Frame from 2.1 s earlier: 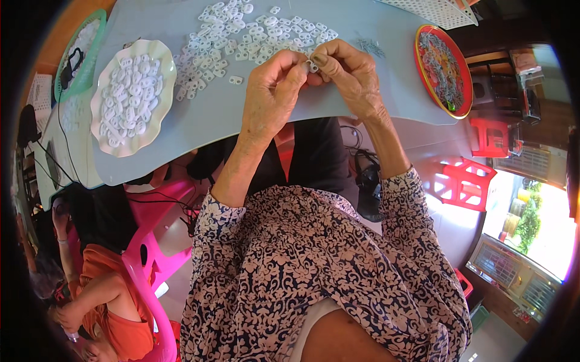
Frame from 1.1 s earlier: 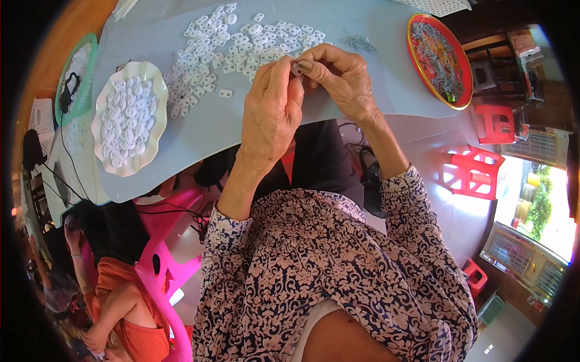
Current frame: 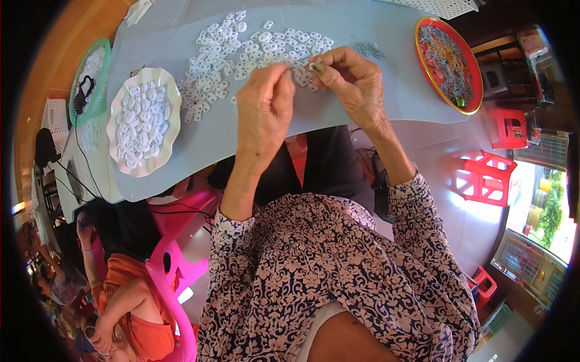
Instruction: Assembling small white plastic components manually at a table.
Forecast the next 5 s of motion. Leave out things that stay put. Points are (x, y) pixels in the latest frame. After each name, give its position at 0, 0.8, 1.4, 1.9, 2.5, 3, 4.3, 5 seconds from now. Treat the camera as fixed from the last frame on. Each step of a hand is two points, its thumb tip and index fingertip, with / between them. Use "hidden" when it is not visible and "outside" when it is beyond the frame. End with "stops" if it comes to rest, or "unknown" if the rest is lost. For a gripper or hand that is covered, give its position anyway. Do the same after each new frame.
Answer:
white two-hole plastic plate: (313, 66) (317, 62) (322, 61) (332, 54) (328, 62) (327, 59) (318, 61) (320, 62)
white oval plastic cap: hidden hidden (282, 34) (313, 63) (301, 59) (305, 61) (312, 54) (317, 56)
left hand: (287, 76)/(287, 72) (271, 50)/(275, 39) (277, 37)/(276, 35) (307, 69)/(308, 65) (298, 60)/(304, 60) (305, 61)/(308, 56) (306, 52)/(307, 47) (317, 57)/(311, 62)
right hand: (316, 70)/(314, 65) (314, 68)/(314, 65) (318, 67)/(316, 64) (334, 55)/(321, 55) (329, 64)/(321, 63) (326, 61)/(320, 59) (321, 63)/(319, 58) (321, 66)/(316, 51)

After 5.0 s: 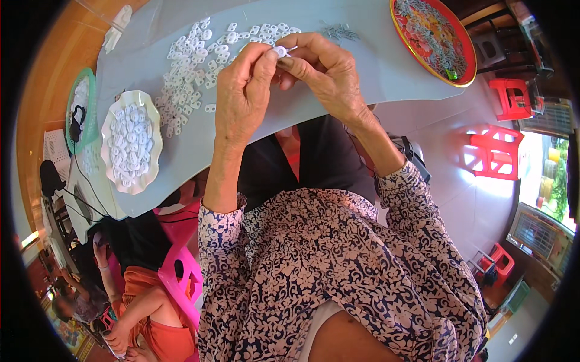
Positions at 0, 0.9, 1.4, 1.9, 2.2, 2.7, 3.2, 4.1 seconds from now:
white two-hole plastic plate: (285, 56) (279, 69) (281, 71) (277, 67) (272, 66) hidden hidden hidden
white oval plastic cap: (279, 52) (278, 60) (279, 69) (276, 69) (271, 67) hidden hidden hidden
white oval plastic cap: hidden hidden hidden hidden hidden hidden (240, 29) (240, 66)
left hand: (276, 53)/(276, 59) (266, 56)/(268, 70) (267, 66)/(267, 80) (267, 64)/(272, 81) (268, 74)/(269, 81) (244, 79)/(259, 86) (226, 82)/(252, 90) (226, 67)/(245, 68)
right hand: (287, 60)/(281, 46) (277, 77)/(271, 52) (278, 81)/(281, 64) (285, 64)/(274, 61) (285, 67)/(277, 63) outside (248, 27)/(240, 23) (250, 65)/(237, 56)

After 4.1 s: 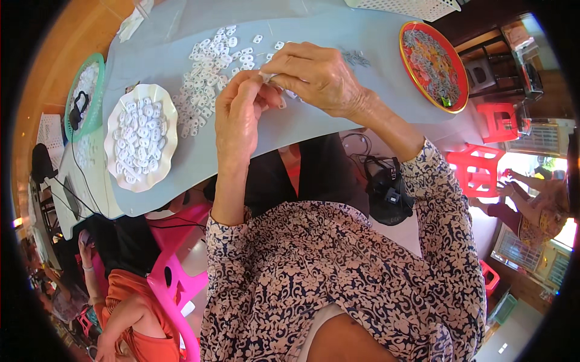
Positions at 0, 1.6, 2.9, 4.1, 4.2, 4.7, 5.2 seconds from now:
white oval plastic cap: (266, 77) (279, 76) (283, 90) (277, 66) (270, 66) (292, 45) (333, 53)
left hand: (254, 75)/(270, 80) (264, 77)/(277, 89) (277, 89)/(281, 93) (266, 69)/(278, 71) (266, 67)/(272, 70) (284, 46)/(281, 46) (321, 42)/(324, 36)
right hand: (276, 77)/(266, 67) (288, 82)/(285, 71) (335, 45)/(330, 39) (296, 69)/(290, 59) (298, 68)/(288, 59) (308, 112)/(302, 101) (313, 112)/(309, 103)

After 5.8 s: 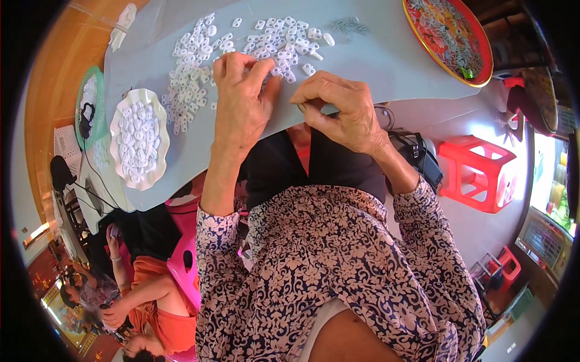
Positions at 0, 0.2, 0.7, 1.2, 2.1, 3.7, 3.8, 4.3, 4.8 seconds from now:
white oval plastic cap: (328, 39) (328, 39) (328, 39) (328, 39) (328, 39) (328, 39) (328, 39) (301, 45) (246, 69)
small metal pin: (298, 105) (299, 102) (272, 87) (271, 94) (267, 97) hidden hidden hidden hidden
white two-hole plastic plate: (276, 71) (276, 72) (270, 95) (269, 101) (270, 104) (333, 44) (336, 44) (342, 44) (270, 69)
left hand: (273, 82)/(274, 67) (272, 81)/(274, 70) (262, 94)/(264, 91) (261, 100)/(265, 100) (264, 104)/(267, 102) (290, 56)/(298, 39) (295, 50)/(306, 31) (303, 50)/(305, 38) (255, 80)/(252, 75)
right hand: (310, 105)/(302, 98) (311, 104)/(302, 97) (284, 84)/(276, 77) (279, 91)/(269, 78) (272, 96)/(274, 93) (334, 51)/(329, 47) (340, 50)/(335, 46) (342, 48)/(335, 43) (274, 66)/(268, 65)

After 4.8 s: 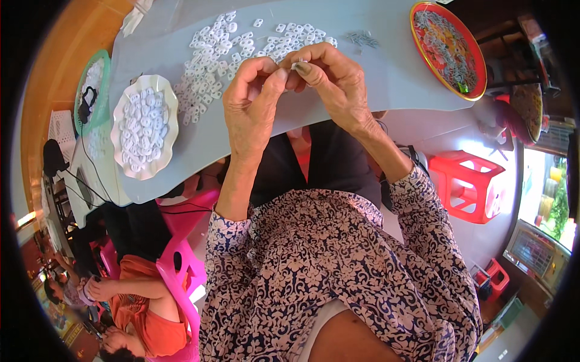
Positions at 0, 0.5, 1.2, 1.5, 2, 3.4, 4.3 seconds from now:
white oval plastic cap: (275, 62) (270, 64) (287, 71) (286, 69) (281, 64) (288, 75) (290, 83)
white two-hole plastic plate: (297, 65) (294, 69) (295, 74) (294, 75) (295, 74) (293, 80) (293, 85)
left hand: (283, 74)/(279, 69) (268, 71)/(264, 62) (286, 79)/(285, 66) (282, 73)/(286, 65) (271, 63)/(272, 57) (278, 73)/(278, 82) (278, 79)/(277, 92)
right hand: (302, 63)/(295, 62) (300, 69)/(293, 60) (300, 72)/(295, 55) (299, 73)/(294, 58) (301, 75)/(295, 59) (294, 89)/(288, 67) (286, 96)/(296, 79)

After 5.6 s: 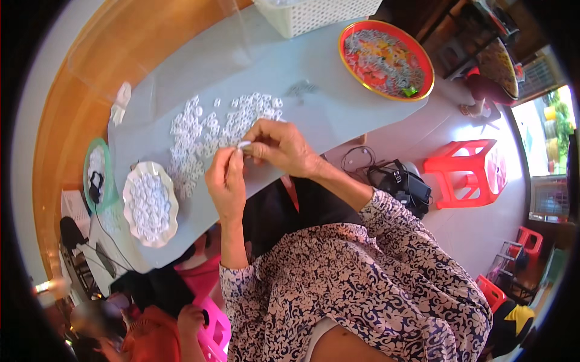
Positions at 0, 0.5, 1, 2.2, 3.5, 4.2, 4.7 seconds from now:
left hand: (236, 151)/(237, 152) (250, 155)/(249, 155) (251, 152)/(254, 156) (252, 156)/(252, 156) (237, 145)/(243, 146) (242, 145)/(247, 145) (244, 147)/(250, 147)
right hand: (248, 147)/(249, 146) (258, 135)/(256, 132) outside (279, 99)/(281, 95) (285, 75)/(284, 74) (292, 82)/(289, 79) (275, 86)/(278, 84)

